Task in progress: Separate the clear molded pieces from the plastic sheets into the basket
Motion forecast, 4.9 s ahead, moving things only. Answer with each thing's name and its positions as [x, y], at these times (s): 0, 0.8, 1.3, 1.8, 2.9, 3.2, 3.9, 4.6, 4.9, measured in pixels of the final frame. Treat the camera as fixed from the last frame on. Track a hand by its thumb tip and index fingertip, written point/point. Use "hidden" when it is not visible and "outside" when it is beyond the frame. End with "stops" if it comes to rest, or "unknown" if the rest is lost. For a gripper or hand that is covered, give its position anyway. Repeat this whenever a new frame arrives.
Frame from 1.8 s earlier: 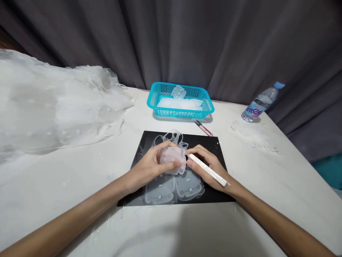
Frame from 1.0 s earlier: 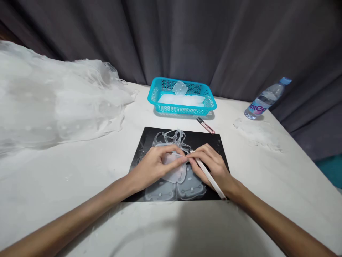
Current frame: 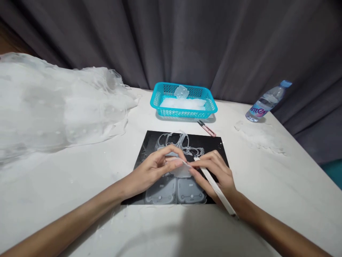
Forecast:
white craft knife: [214, 185] [218, 115] [194, 152] [186, 175] [187, 191] [203, 146] [198, 172] [190, 173] [191, 174]
clear molded plastic piece: [179, 167] [198, 100] hidden hidden hidden hidden hidden hidden hidden
clear molded plastic piece: hidden [161, 160] [161, 160] [161, 160] [164, 160] [179, 137] [157, 148] [157, 150] [158, 152]
clear plastic sheet with cutouts: [180, 143] [180, 143] [180, 143] [180, 143] [179, 147] [178, 153] [174, 145] [175, 142] [176, 143]
left hand: [183, 161]/[182, 163] [167, 181]/[175, 156] [161, 175]/[168, 153] [160, 177]/[170, 153] [164, 182]/[169, 153] [163, 181]/[169, 142] [169, 151]/[166, 150] stops
right hand: [194, 170]/[191, 165] [206, 99]/[204, 102] [179, 145]/[176, 140] [172, 176]/[167, 176] [169, 176]/[162, 170] [190, 137]/[184, 136] [177, 152]/[178, 157] [174, 160]/[172, 163] [175, 161]/[173, 162]

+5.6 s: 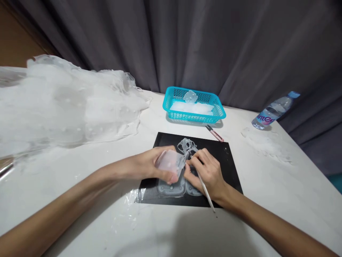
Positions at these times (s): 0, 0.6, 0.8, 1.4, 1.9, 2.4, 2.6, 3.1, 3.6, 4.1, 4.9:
white craft knife: [204, 186] [202, 175] [199, 176] [203, 177] [204, 174] [203, 179] [209, 160] [212, 174] [209, 178] [213, 108] [223, 176]
clear molded plastic piece: [170, 165] [166, 162] [166, 163] [170, 162] [169, 161] [170, 168] [156, 206] [171, 169] [179, 161] [203, 107] hidden
clear plastic sheet with cutouts: [186, 148] [183, 151] [183, 151] [184, 150] [185, 150] [185, 150] [185, 152] [185, 151] [185, 151] [189, 151] [181, 143]
left hand: [178, 180]/[173, 168] [178, 162]/[174, 168] [180, 165]/[173, 169] [184, 159]/[181, 159] [180, 164]/[175, 158] [183, 167]/[178, 166] [174, 207]/[171, 200] [180, 170]/[180, 168] [181, 164]/[181, 161] [185, 188]/[189, 156] [188, 177]/[194, 171]
right hand: [189, 164]/[187, 171] [188, 167]/[184, 159] [184, 166]/[180, 164] [185, 166]/[186, 164] [186, 164]/[184, 166] [189, 163]/[187, 167] [198, 149]/[197, 156] [195, 160]/[193, 160] [191, 163]/[189, 163] [207, 95]/[207, 100] [207, 176]/[200, 174]

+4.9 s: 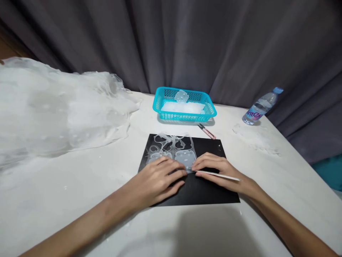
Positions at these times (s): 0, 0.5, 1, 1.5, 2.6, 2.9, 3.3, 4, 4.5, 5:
white craft knife: [215, 174] [219, 174] [217, 178] [216, 179] [222, 150] [231, 150] [248, 169] [207, 171] [207, 169] [206, 176]
clear molded plastic piece: [185, 160] [185, 160] [185, 160] [185, 160] [195, 144] [195, 142] [179, 149] [178, 159] [180, 162] [181, 162]
clear plastic sheet with cutouts: [173, 144] [174, 143] [174, 143] [174, 143] [179, 146] [177, 145] [174, 141] [182, 143] stops
left hand: [181, 178]/[187, 172] [185, 186]/[190, 175] [184, 190]/[191, 177] [185, 188]/[192, 176] [187, 188]/[188, 181] [186, 170]/[184, 168] [186, 151]/[182, 153] [185, 156]/[179, 154] [190, 161]/[178, 156] [189, 161]/[182, 157]
right hand: [199, 175]/[193, 174] [202, 175]/[196, 173] [201, 178]/[192, 176] [200, 179]/[191, 176] [210, 142]/[206, 142] [212, 141]/[209, 139] [224, 154]/[210, 160] [193, 160]/[191, 163] [192, 163]/[193, 166] [194, 167]/[195, 167]

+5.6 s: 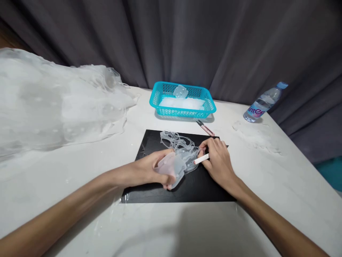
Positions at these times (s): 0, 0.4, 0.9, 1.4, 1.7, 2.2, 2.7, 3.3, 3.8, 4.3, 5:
white craft knife: [206, 156] [207, 173] [199, 176] [199, 182] [200, 179] [200, 197] [214, 169] [213, 179] [210, 180] [212, 175] [202, 130]
clear molded plastic piece: [170, 168] [170, 165] [171, 166] [170, 166] [170, 167] [157, 148] [173, 162] [178, 162] [180, 167] [184, 163] hidden
left hand: [178, 180]/[178, 170] [180, 165]/[179, 167] [183, 167]/[179, 162] [183, 163]/[177, 164] [184, 164]/[177, 165] [172, 144]/[164, 148] [176, 150]/[177, 158] [178, 167]/[181, 149] [179, 166]/[178, 153] [181, 172]/[182, 153] [177, 167]/[182, 152]
right hand: [200, 152]/[200, 154] [194, 165]/[188, 148] [187, 169]/[183, 165] [189, 171]/[186, 172] [185, 173]/[184, 167] [186, 181]/[187, 184] [205, 150]/[206, 143] [195, 162]/[195, 164] [193, 163]/[193, 153] [197, 158]/[195, 156] [198, 116]/[185, 121]

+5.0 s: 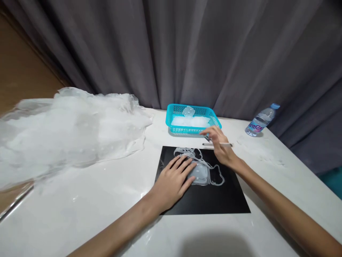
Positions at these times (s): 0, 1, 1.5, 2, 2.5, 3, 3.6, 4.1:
white craft knife: [216, 144] [222, 179] [223, 185] [224, 192] [218, 192] [239, 153] [253, 180] [219, 190]
clear molded plastic piece: [198, 173] [198, 173] [198, 173] [198, 173] [200, 161] [218, 148] [205, 166] [199, 162]
clear plastic sheet with cutouts: [196, 158] [195, 153] [195, 153] [195, 153] [195, 153] [202, 154] [205, 154] [213, 158]
left hand: [195, 177]/[198, 164] [196, 194]/[202, 179] [197, 197]/[203, 180] [195, 197]/[203, 180] [198, 172]/[193, 184] [191, 180]/[188, 187] [201, 172]/[200, 172] [205, 170]/[203, 167]
right hand: [213, 133]/[200, 137] [208, 180]/[204, 179] [209, 183]/[202, 181] [206, 183]/[202, 181] [205, 181]/[198, 169] [227, 146]/[225, 140] [233, 166]/[214, 167] [204, 178]/[207, 175]

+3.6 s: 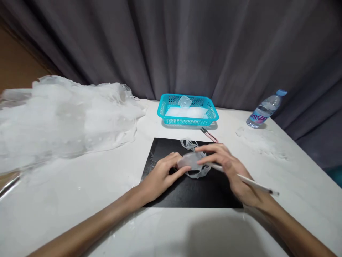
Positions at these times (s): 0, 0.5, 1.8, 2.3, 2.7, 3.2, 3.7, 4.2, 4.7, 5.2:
white craft knife: [240, 178] [206, 187] [305, 128] [261, 140] [263, 141] [267, 136] [236, 145] [223, 153] [223, 154] [222, 165]
clear molded plastic piece: [191, 161] [183, 156] [185, 174] [185, 170] [185, 169] [182, 159] [172, 108] hidden hidden hidden
clear plastic sheet with cutouts: [191, 148] [198, 153] [274, 136] [253, 140] [255, 142] [270, 144] stops
clear molded plastic sheet: hidden hidden hidden hidden hidden hidden hidden hidden [97, 128] [136, 144]
left hand: [189, 167]/[189, 167] [191, 166]/[191, 161] [189, 172]/[189, 170] [184, 165]/[189, 166] [183, 164]/[188, 163] [179, 152]/[183, 148] [160, 109]/[161, 106] [121, 130]/[121, 126] [98, 124]/[99, 119] [129, 124]/[130, 130]
right hand: [220, 162]/[200, 162] [191, 173]/[194, 170] [303, 116]/[301, 117] [249, 135]/[257, 127] [264, 140]/[256, 138] [263, 127]/[267, 122] [231, 136]/[229, 134] [218, 145]/[218, 144] [217, 146]/[217, 145] [212, 153]/[208, 149]

